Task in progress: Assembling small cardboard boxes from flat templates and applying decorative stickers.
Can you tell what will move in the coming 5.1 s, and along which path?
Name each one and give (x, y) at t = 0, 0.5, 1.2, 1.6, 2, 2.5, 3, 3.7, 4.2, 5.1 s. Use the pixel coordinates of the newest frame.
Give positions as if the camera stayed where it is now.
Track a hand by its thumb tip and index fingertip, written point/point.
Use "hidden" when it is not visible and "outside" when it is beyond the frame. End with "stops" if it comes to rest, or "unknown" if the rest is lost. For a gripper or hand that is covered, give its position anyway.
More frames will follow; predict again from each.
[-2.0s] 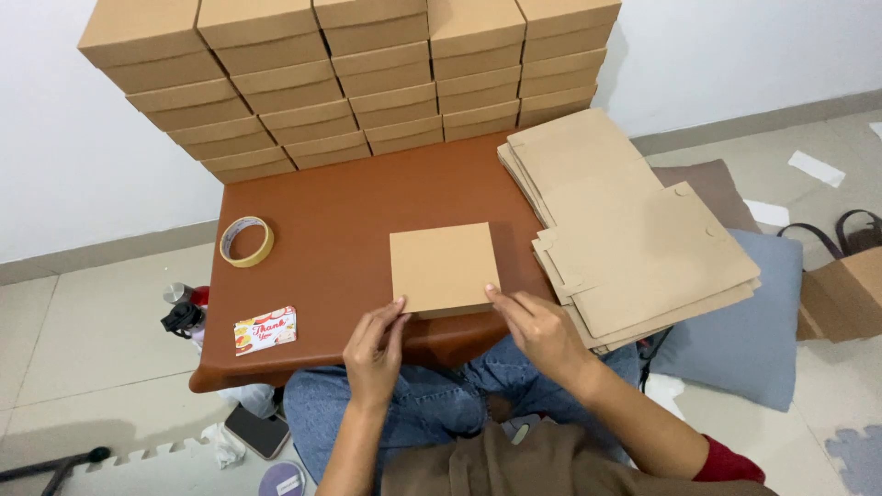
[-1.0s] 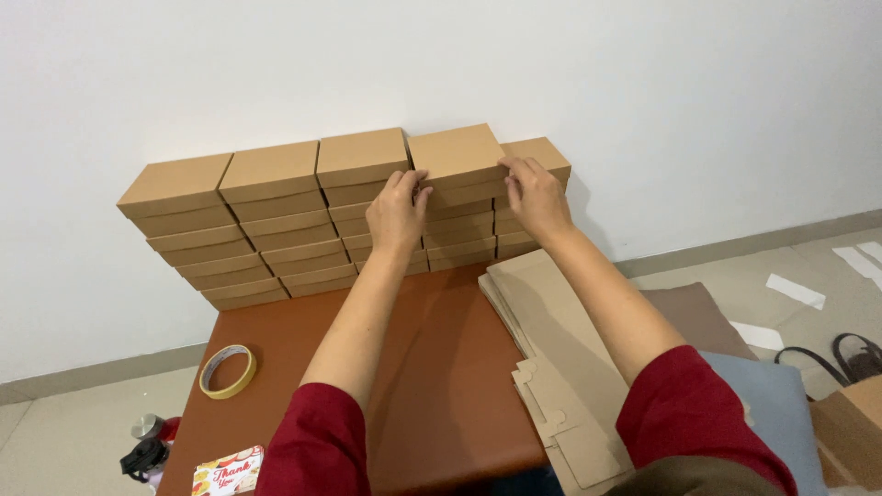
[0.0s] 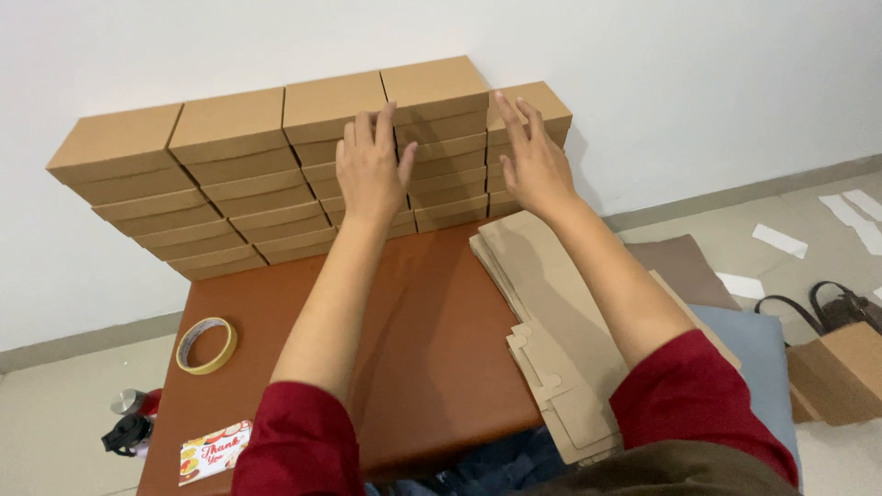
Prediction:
cardboard box template: (576, 328) (576, 328) (576, 328) (576, 328) (576, 328) (576, 328) (602, 325) (629, 303) (454, 388) (363, 362)
left hand: (411, 147)/(390, 108) (418, 396)/(416, 366) (422, 404)/(420, 372) (488, 411)/(492, 381) (566, 428)/(574, 392) (557, 428)/(562, 385) (588, 474)/(587, 442) (582, 467)/(596, 450) (394, 491)/(323, 475) (316, 451)/(310, 433)
right hand: (509, 159)/(498, 95) (450, 416)/(438, 378) (431, 410)/(427, 376) (513, 418)/(511, 390) (577, 460)/(594, 411) (573, 447)/(583, 417) (622, 431)/(619, 406) (687, 371)/(677, 370) (443, 469)/(439, 461) (457, 413)/(439, 394)

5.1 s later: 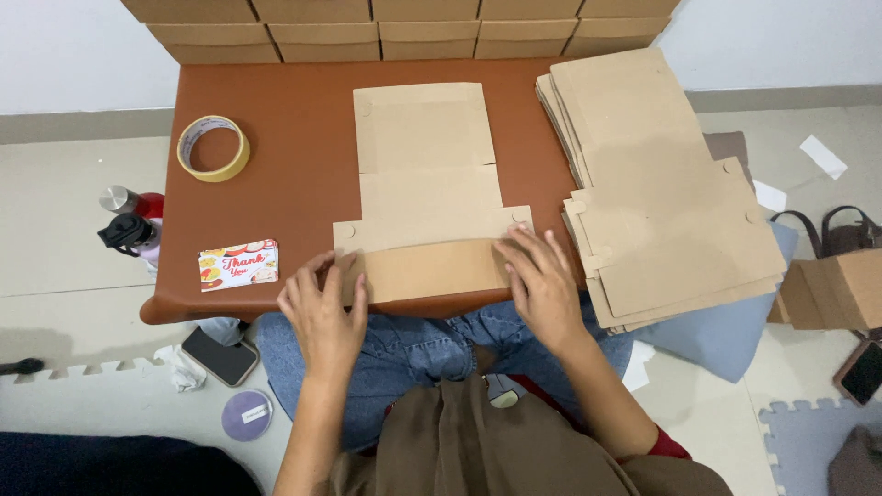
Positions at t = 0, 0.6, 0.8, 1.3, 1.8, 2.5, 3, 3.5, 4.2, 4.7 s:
cardboard box template: (430, 193) (427, 193) (428, 191) (430, 192) (418, 208) (416, 199) (419, 204) (419, 204) (428, 209) (424, 211)
left hand: (358, 279)/(353, 261) (343, 277)/(364, 251) (351, 275)/(369, 250) (420, 314)/(384, 251) (346, 264)/(349, 240) (386, 272)/(353, 222) (428, 264)/(394, 212) (384, 227)/(334, 183) (423, 206)/(412, 174) (453, 221)/(430, 180)
right hand: (508, 266)/(494, 244) (350, 325)/(350, 269) (358, 323)/(353, 272) (478, 306)/(491, 250) (446, 344)/(436, 307) (471, 279)/(467, 268) (470, 263)/(485, 224) (467, 249)/(517, 179) (463, 278)/(505, 213) (467, 256)/(480, 206)

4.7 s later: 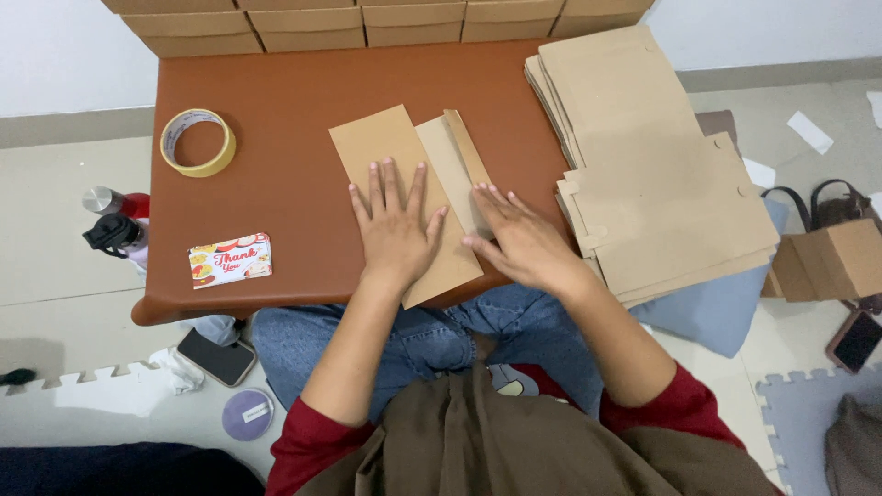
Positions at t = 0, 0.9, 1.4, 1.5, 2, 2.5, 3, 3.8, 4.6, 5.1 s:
cardboard box template: (418, 200) (417, 207) (425, 202) (423, 198) (452, 207) (408, 224) (411, 210) (412, 219) (415, 232) (412, 188)
left hand: (448, 208)/(423, 167) (443, 211)/(417, 171) (473, 233)/(461, 208) (476, 231)/(457, 201) (379, 245)/(382, 224) (378, 259)/(346, 220) (413, 247)/(399, 210) (413, 253)/(400, 215) (399, 246)/(375, 205) (414, 260)/(394, 200)
right hand: (463, 242)/(474, 192) (477, 248)/(484, 209) (479, 229)/(502, 200) (488, 220)/(502, 205) (554, 190)/(554, 181) (452, 243)/(431, 224) (453, 275)/(456, 234) (424, 164)/(418, 138) (446, 277)/(463, 225) (495, 157)/(498, 156)

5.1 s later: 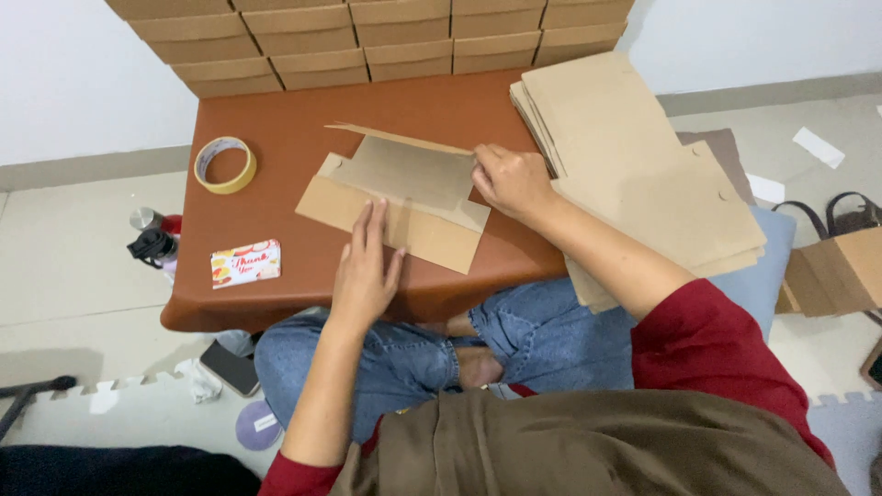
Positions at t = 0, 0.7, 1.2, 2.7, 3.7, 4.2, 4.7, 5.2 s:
cardboard box template: (402, 193) (411, 129) (413, 141) (409, 155) (419, 164) (416, 163) stops
left hand: (403, 256)/(383, 200) (430, 195)/(432, 172) (439, 237)/(447, 230) (369, 232)/(320, 201) (438, 285)/(405, 243) (414, 246)/(399, 211) (416, 244)/(336, 203) (416, 246)/(399, 202)
right hand: (479, 166)/(482, 165) (491, 154)/(490, 160) (519, 235)/(506, 225) (428, 270)/(426, 227) (445, 260)/(443, 232) (466, 247)/(448, 231) (466, 243)/(498, 191) (463, 242)/(453, 204)

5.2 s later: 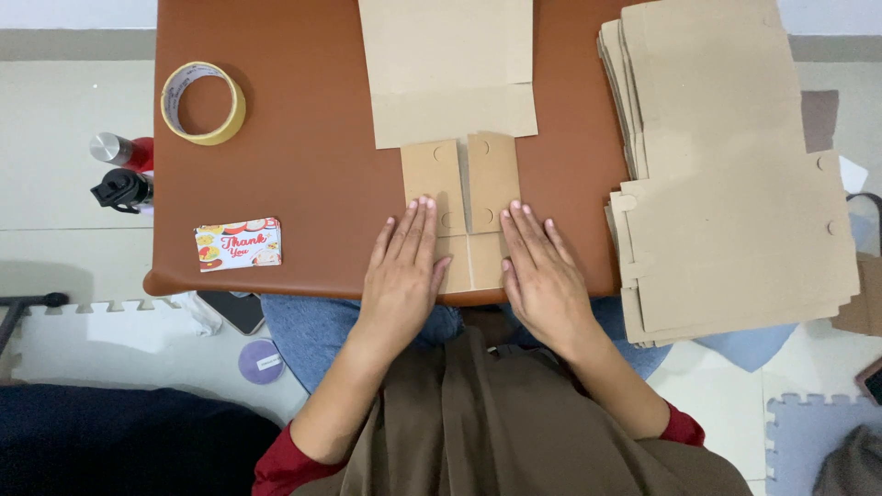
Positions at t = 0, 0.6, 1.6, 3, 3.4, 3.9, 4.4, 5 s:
cardboard box template: (456, 145) (453, 144) (461, 210) (465, 212) (467, 209) (468, 206) (469, 206) (412, 144)
left hand: (448, 259)/(434, 205) (454, 268)/(432, 143) (456, 259)/(442, 210) (439, 154)/(426, 139) (414, 123)/(411, 72) (419, 115)/(414, 63) (407, 65)/(405, 45) (237, 115)/(238, 115)
right hand: (506, 262)/(502, 213) (504, 194)/(482, 142) (494, 252)/(493, 210) (512, 155)/(493, 148) (506, 101)/(541, 62) (513, 112)/(498, 53) (516, 93)/(493, 50) (596, 102)/(581, 42)

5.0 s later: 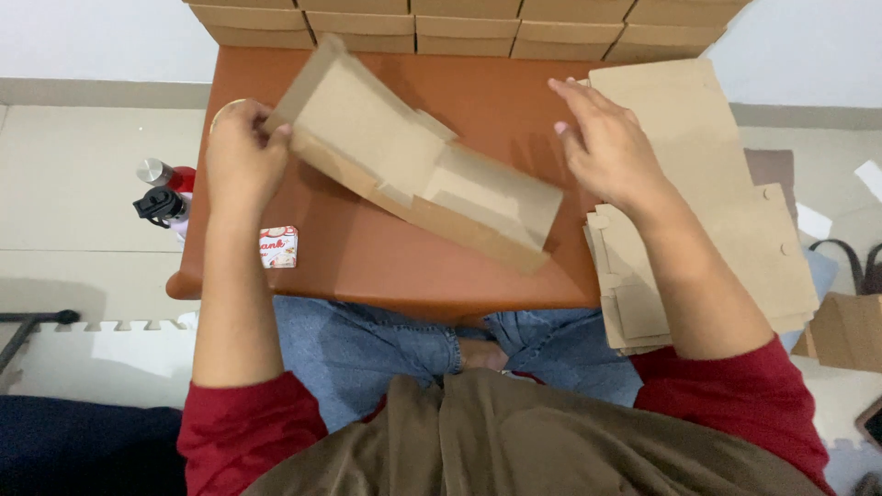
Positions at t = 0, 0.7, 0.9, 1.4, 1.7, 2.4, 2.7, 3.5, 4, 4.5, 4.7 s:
cardboard box template: (418, 165) (425, 192) (423, 197) (427, 186) (424, 183) (427, 184) (425, 186) (423, 194) (439, 193) (460, 169) (455, 176)
left hand: (276, 133)/(277, 134) (483, 239)/(474, 197) (477, 239)/(491, 234) (502, 246)/(508, 248) (511, 241)/(511, 248) (521, 247)/(510, 266) (520, 251)/(512, 267) (516, 251)/(520, 245) (515, 285)/(519, 294) (447, 272)/(435, 226) (488, 286)/(490, 282)
right hand: (566, 127)/(552, 83) (568, 230)/(576, 222) (569, 232)/(577, 225) (535, 232)/(536, 236) (533, 229)/(533, 234) (532, 234)/(534, 234) (533, 237)/(537, 237) (533, 237)/(532, 237) (507, 187)/(504, 188) (518, 205)/(511, 220) (518, 218)/(494, 226)

